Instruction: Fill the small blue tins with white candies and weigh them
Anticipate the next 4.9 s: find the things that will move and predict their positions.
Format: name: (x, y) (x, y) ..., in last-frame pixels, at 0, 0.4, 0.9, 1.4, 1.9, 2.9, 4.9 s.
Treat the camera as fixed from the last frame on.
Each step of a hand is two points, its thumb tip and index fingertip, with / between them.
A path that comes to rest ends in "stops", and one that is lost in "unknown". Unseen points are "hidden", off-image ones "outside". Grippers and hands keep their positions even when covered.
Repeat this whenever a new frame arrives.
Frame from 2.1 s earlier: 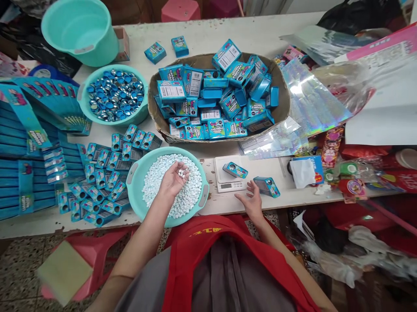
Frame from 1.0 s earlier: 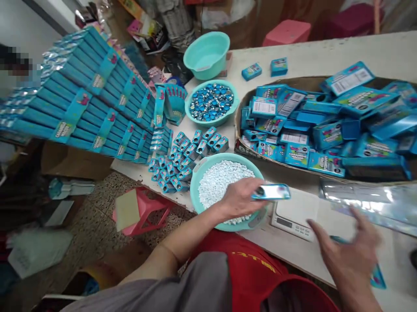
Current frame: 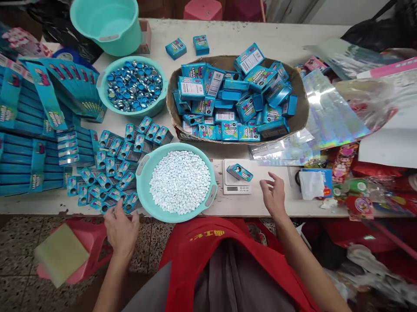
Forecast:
small blue candy tin: (240, 173) (240, 173) (241, 173) (242, 174) (210, 183) (247, 173) hidden
left hand: (136, 209)/(120, 198) (172, 184)/(172, 179) (183, 179)/(184, 175) (180, 173)/(179, 177) (181, 156)/(190, 172) (190, 164)/(188, 163) unknown
right hand: (261, 180)/(267, 173) (267, 187)/(268, 185) (241, 183)/(250, 169) (240, 176)/(246, 172) (207, 188)/(210, 180) (246, 178)/(252, 170) (228, 157)/(232, 151)

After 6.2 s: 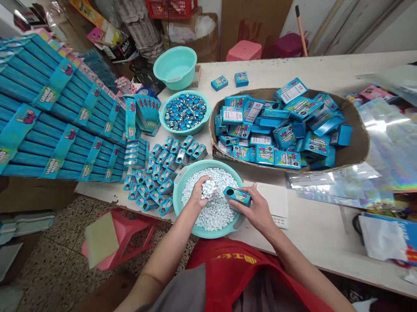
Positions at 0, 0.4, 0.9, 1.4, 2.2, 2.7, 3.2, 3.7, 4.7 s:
small blue candy tin: (237, 196) (221, 199) (222, 201) (224, 199) (222, 197) (223, 196) (241, 204) (235, 202) (225, 201)
right hand: (232, 200)/(238, 192) (216, 203)/(218, 194) (216, 203)/(218, 193) (217, 202)/(220, 192) (217, 202)/(219, 191) (216, 200)/(219, 189) (236, 210)/(240, 198) (230, 206)/(234, 196) (218, 203)/(221, 193)

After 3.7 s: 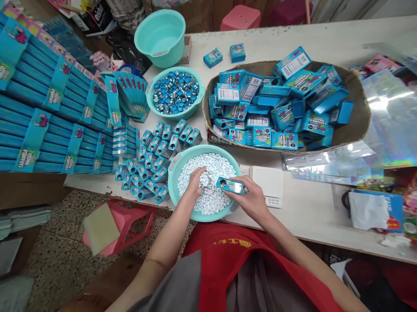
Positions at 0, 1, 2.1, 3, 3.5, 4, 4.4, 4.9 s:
small blue candy tin: (231, 185) (220, 186) (220, 185) (237, 187) (277, 182) stops
small blue candy tin: (262, 138) (262, 138) (262, 138) (262, 138) (262, 138) (281, 121) (252, 172) (233, 198)
left hand: (206, 166)/(204, 172) (202, 159)/(203, 164) (209, 159)/(209, 168) (202, 157)/(202, 166) (262, 132)/(258, 127) (281, 126)/(273, 112) (258, 189)/(250, 171) (214, 166)/(208, 164)
right hand: (226, 191)/(229, 181) (214, 188)/(216, 178) (217, 188)/(218, 178) (238, 195)/(239, 180) (276, 185)/(285, 176) (313, 184)/(320, 176) (250, 189)/(267, 161) (233, 202)/(231, 192)

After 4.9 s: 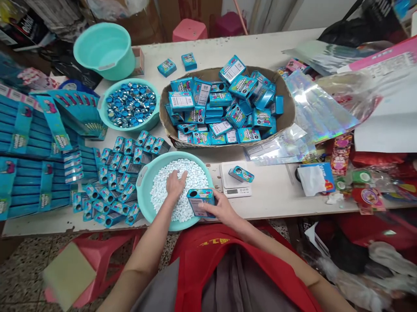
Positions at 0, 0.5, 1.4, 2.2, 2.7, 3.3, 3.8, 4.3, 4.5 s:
small blue candy tin: (201, 201) (196, 190) (183, 189) (186, 189) (184, 191) (187, 188) (193, 188) (195, 188) (187, 193)
left hand: (184, 173)/(180, 172) (165, 176)/(167, 178) (157, 172)/(159, 177) (159, 169)/(164, 176) (159, 170)/(166, 172) (160, 169)/(169, 171) (175, 167)/(176, 167) (175, 177)/(176, 184) (156, 178)/(162, 182)
right hand: (198, 205)/(199, 195) (192, 196)/(194, 187) (179, 196)/(179, 185) (180, 195)/(180, 184) (182, 195)/(181, 185) (181, 194)/(181, 182) (188, 196)/(192, 182) (193, 194)/(196, 183) (186, 198)/(187, 189)

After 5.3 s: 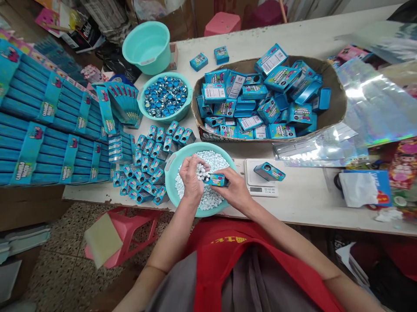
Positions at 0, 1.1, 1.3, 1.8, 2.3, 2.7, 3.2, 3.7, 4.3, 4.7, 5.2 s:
small blue candy tin: (270, 172) (270, 172) (270, 172) (270, 172) (270, 172) (270, 172) (270, 170) (230, 170) (254, 170) (269, 171) (269, 170)
small blue candy tin: (216, 180) (220, 176) (221, 176) (224, 177) (240, 188) (306, 194) stops
left hand: (196, 155)/(198, 163) (191, 145)/(194, 157) (195, 146)/(201, 160) (210, 145)/(211, 160) (209, 159)/(207, 161) (213, 167)/(212, 169) (218, 162)/(217, 163) (205, 156)/(215, 158) (208, 157)/(210, 161) (208, 158)/(210, 159) (211, 159)/(213, 158)
right hand: (213, 185)/(212, 175) (218, 183)/(222, 171) (218, 182)/(221, 171) (221, 182)/(224, 171) (241, 194)/(244, 182) (307, 193)/(318, 194) (268, 173)/(278, 168) (226, 176)/(228, 167) (251, 175)/(256, 168) (267, 175)/(274, 168) (319, 187)/(325, 183)

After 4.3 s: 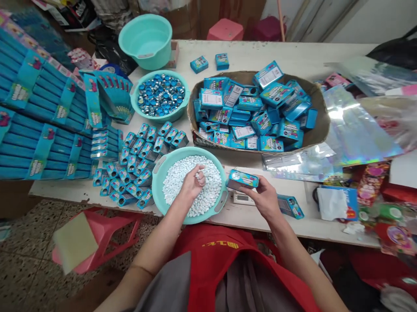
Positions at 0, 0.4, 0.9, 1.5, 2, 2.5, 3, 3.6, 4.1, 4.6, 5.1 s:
small blue candy tin: (243, 180) (257, 181) (257, 181) (257, 181) (227, 155) (177, 119) (179, 125) (179, 125) (179, 125) (179, 125) hidden
small blue candy tin: (290, 206) (290, 206) (290, 206) (290, 206) (270, 189) (257, 183) (257, 183) (253, 179) (228, 179) (238, 180) (254, 183)
left hand: (200, 163)/(202, 167) (199, 163)/(201, 165) (203, 165)/(204, 164) (245, 172)/(242, 176) (217, 161)/(218, 160) (172, 118)/(171, 118) (179, 132)/(177, 138) (212, 164)/(212, 165) (210, 161)/(216, 166) (211, 160)/(213, 167) (208, 111)/(204, 107)
right hand: (240, 186)/(245, 178) (255, 185)/(262, 178) (300, 201)/(306, 197) (300, 210)/(309, 206) (272, 192)/(274, 187) (271, 193)/(277, 185) (286, 197)/(283, 192) (251, 182)/(256, 177) (224, 185)/(228, 175) (239, 184)/(243, 175) (257, 190)/(265, 180)

